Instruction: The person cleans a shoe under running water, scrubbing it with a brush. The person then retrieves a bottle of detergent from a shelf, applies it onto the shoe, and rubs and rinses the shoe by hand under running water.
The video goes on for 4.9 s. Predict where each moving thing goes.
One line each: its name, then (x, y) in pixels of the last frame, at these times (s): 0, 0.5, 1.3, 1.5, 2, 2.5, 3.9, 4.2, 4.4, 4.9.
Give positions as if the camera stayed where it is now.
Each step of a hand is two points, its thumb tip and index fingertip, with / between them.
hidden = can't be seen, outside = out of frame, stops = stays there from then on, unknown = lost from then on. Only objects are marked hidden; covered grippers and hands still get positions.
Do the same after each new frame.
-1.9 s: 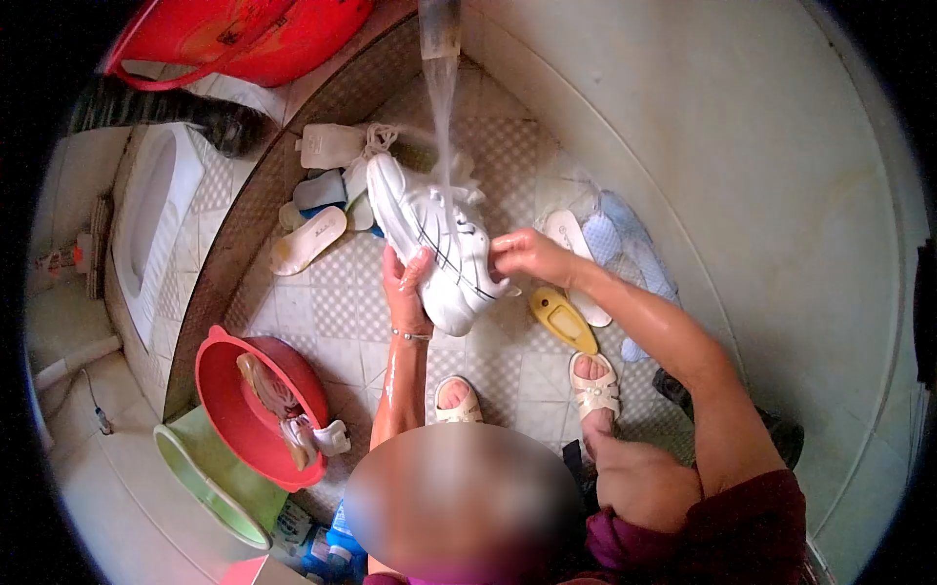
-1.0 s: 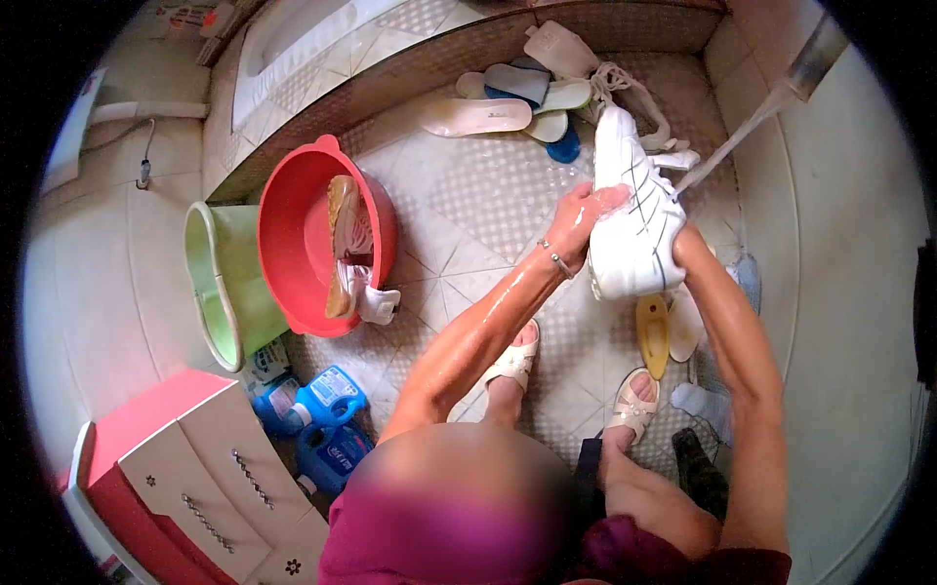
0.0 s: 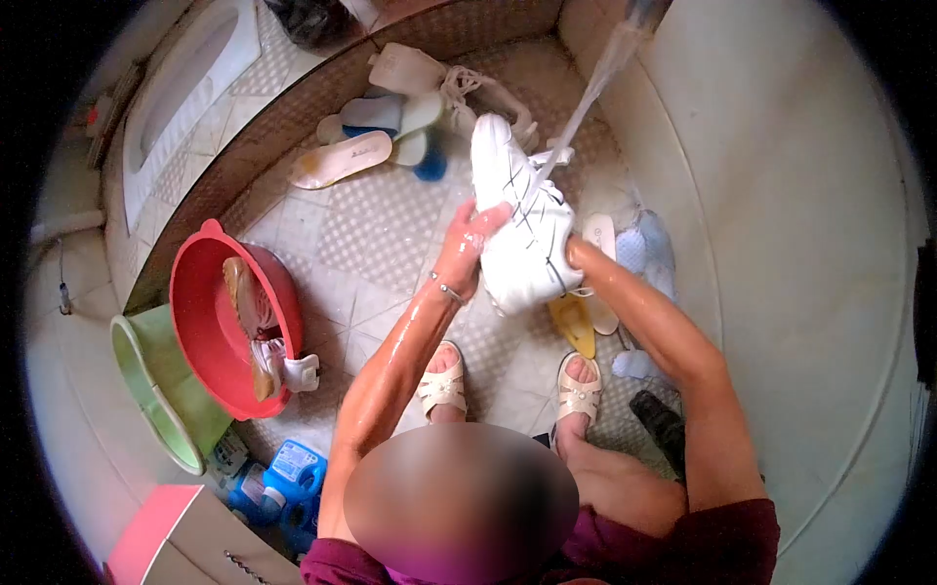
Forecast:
white sneaker with black lines: (520, 218) (492, 209) (477, 206) (501, 215) (488, 218) (495, 216) (459, 247) (472, 241) (478, 242) (477, 250)
left hand: (506, 208)/(505, 201) (467, 198)/(493, 191) (466, 207)/(438, 187) (507, 224)/(466, 187) (471, 213)/(479, 197) (468, 193)/(498, 191) (452, 219)/(486, 208) (455, 207)/(496, 209) (459, 210)/(501, 205) (474, 219)/(514, 216)
right hand: (505, 245)/(494, 229) (497, 229)/(484, 207) (506, 215)/(500, 228) (525, 182)/(507, 180) (539, 226)/(521, 215) (481, 192)/(467, 193) (481, 246)/(468, 234) (463, 214)/(456, 214) (475, 227)/(473, 224) (467, 220)/(472, 222)

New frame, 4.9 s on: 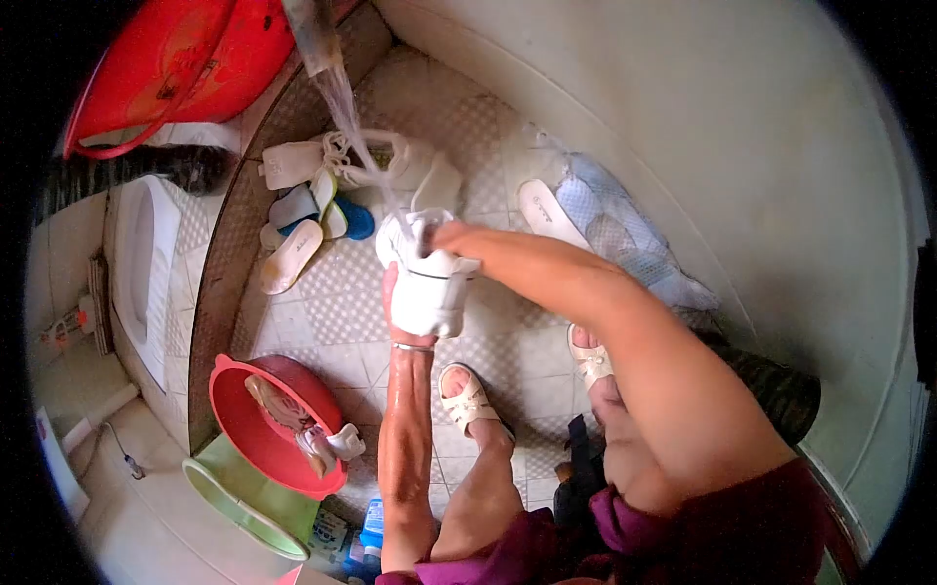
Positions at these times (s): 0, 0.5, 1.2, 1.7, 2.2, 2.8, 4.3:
white sneaker with black lines: (426, 279) (411, 268) (374, 266) (355, 238) (363, 220) (361, 235) (406, 279)
left hand: (395, 262)/(431, 238) (374, 260)/(407, 242) (353, 268)/(377, 240) (345, 246)/(333, 224) (366, 253)/(352, 225) (382, 284)/(351, 240) (391, 289)/(410, 268)
right hand: (412, 255)/(419, 252) (414, 269)/(416, 266) (417, 278)/(413, 288) (407, 264)/(429, 255) (423, 291)/(454, 273) (381, 257)/(375, 247) (442, 286)/(421, 280)

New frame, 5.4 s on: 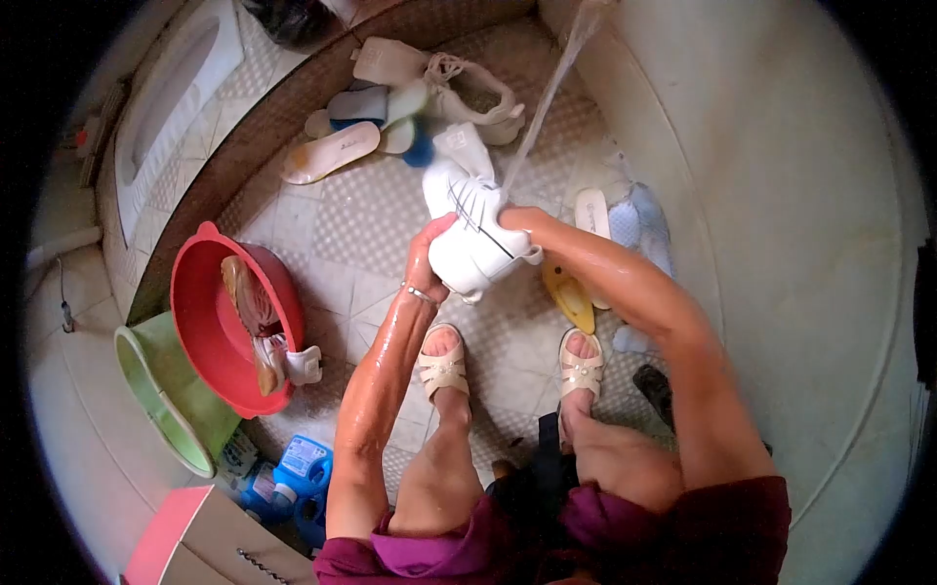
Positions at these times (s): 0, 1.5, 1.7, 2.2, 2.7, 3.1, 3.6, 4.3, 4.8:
white sneaker with black lines: (471, 227) (478, 210) (466, 214) (463, 212) (450, 207) (419, 228) (449, 257) (450, 239) (448, 256)
left hand: (453, 214)/(477, 214) (462, 189)/(483, 190) (449, 201)/(474, 198) (445, 202)/(466, 199) (421, 203)/(460, 193) (435, 271)/(383, 228) (444, 312)/(372, 253) (451, 286)/(451, 242) (441, 298)/(459, 244)
right hand: (468, 241)/(469, 231) (457, 186)/(460, 178) (487, 239)/(476, 226) (505, 246)/(488, 243) (480, 236)/(464, 208) (511, 259)/(490, 242) (530, 193)/(490, 197) (526, 218)/(503, 202) (501, 261)/(498, 232)

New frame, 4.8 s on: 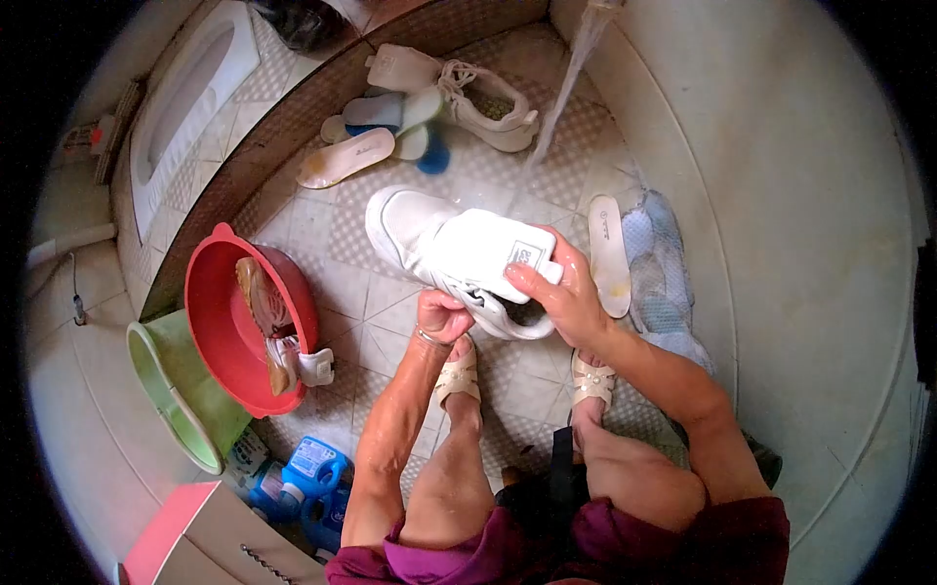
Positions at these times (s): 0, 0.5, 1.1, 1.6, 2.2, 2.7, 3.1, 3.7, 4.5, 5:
white sneaker with black lines: (461, 262) (496, 245) (483, 269) (494, 275) (490, 281) (489, 286) (488, 288) (495, 294) (482, 295) (465, 283)
left hand: (454, 304)/(473, 250) (458, 264)/(496, 248) (450, 279)/(482, 268) (457, 282)/(490, 275) (452, 288)/(487, 281) (453, 294)/(486, 286) (462, 308)/(486, 290) (463, 322)/(485, 296) (450, 307)/(480, 291) (424, 295)/(418, 266)
right hand: (514, 268)/(511, 239) (551, 254)/(539, 242) (578, 274)/(583, 283) (497, 205)/(502, 174) (507, 210)/(513, 176) (506, 220)/(512, 177) (506, 214)/(507, 185) (538, 186)/(525, 192) (515, 218)/(504, 203) (508, 258)/(513, 233)

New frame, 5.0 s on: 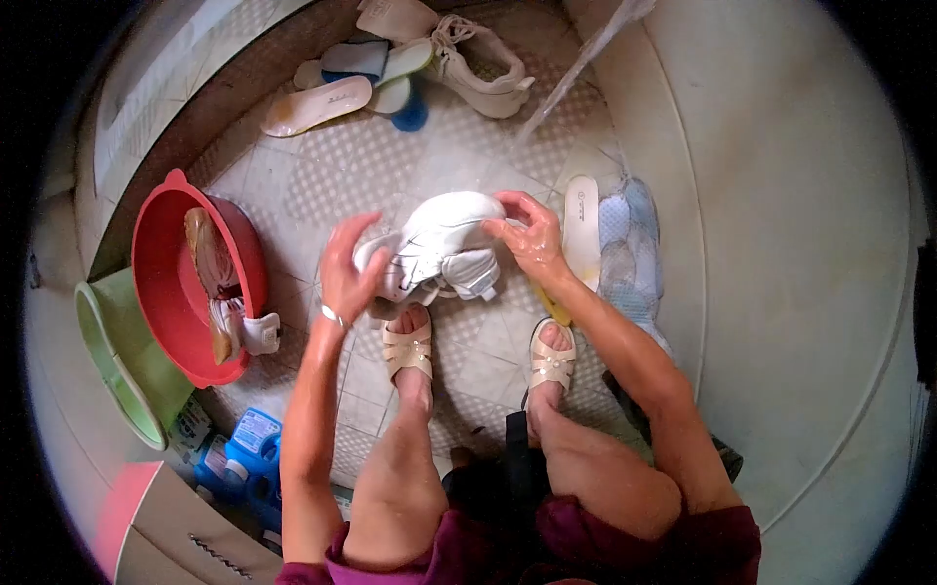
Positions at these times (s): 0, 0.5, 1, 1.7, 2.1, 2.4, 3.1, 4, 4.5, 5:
white sneaker with black lines: (432, 249) (419, 265) (430, 252) (415, 246) (400, 257) (398, 249) (381, 241) (356, 283) (405, 227) (385, 228)
yellow scrub brush: (553, 306) (553, 306) (553, 306) (553, 306) (544, 276) (538, 258) (531, 189) (520, 229) (526, 177) (487, 170)
left hand: (385, 259)/(382, 226) (421, 328)/(407, 300) (402, 274)/(417, 249) (422, 249)/(440, 233) (409, 247)/(428, 239) (408, 237)/(427, 231) (421, 218)/(428, 222) (437, 264)/(437, 231) (458, 213)/(455, 203) (419, 211)/(426, 205)
right hand: (483, 226)/(490, 200) (475, 261)/(491, 235) (490, 272)/(508, 241) (498, 269)/(511, 228) (520, 291)/(519, 248) (530, 283)/(527, 241) (512, 197)/(532, 161) (490, 263)/(531, 179) (503, 206)/(534, 162) (468, 194)/(491, 160)

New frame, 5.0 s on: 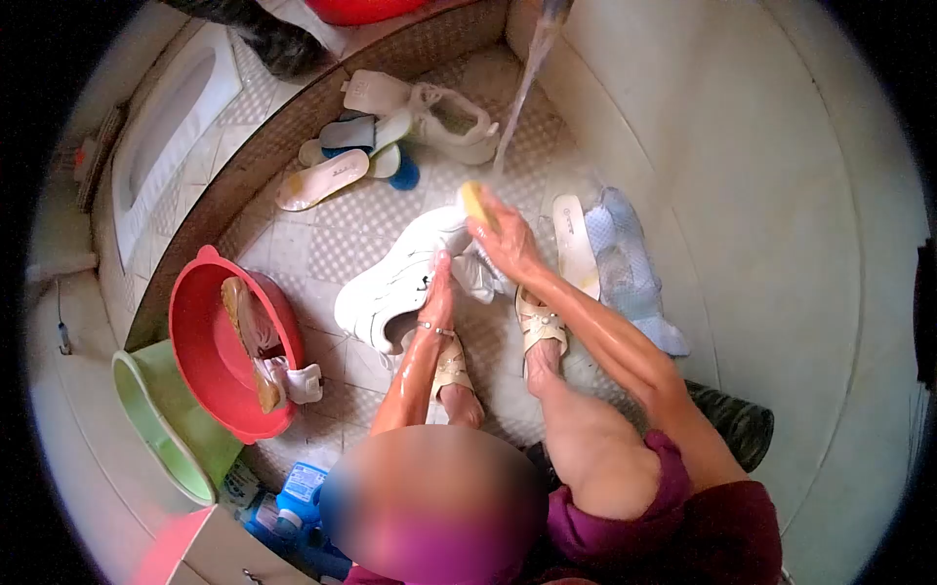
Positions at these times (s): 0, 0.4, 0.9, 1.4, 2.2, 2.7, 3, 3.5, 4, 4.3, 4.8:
white sneaker with black lines: (403, 275) (404, 279) (406, 285) (406, 278) (401, 287) (403, 294) (419, 296) (403, 325) (381, 383) (386, 410) (394, 445)
yellow scrub brush: (477, 209) (487, 213) (466, 232) (483, 224) (515, 227) (525, 231) stops
left hand: (429, 254)/(434, 250) (437, 250)/(441, 251) (441, 256)/(446, 252) (437, 257)/(445, 255) (403, 284)/(411, 267) (416, 294)/(414, 279) (417, 293)/(421, 272) (362, 310)/(385, 297) (346, 396)/(360, 393) (353, 427)/(364, 422) (375, 446)/(383, 442)
right hand: (465, 231)/(479, 200) (469, 242)/(481, 204) (470, 249)/(485, 206) (486, 242)/(495, 199) (510, 246)/(508, 206) (467, 273)/(456, 238) (458, 288)/(447, 257) (601, 346)/(599, 332) (599, 418)/(600, 414) (627, 428)/(625, 427) (622, 425)/(620, 422)

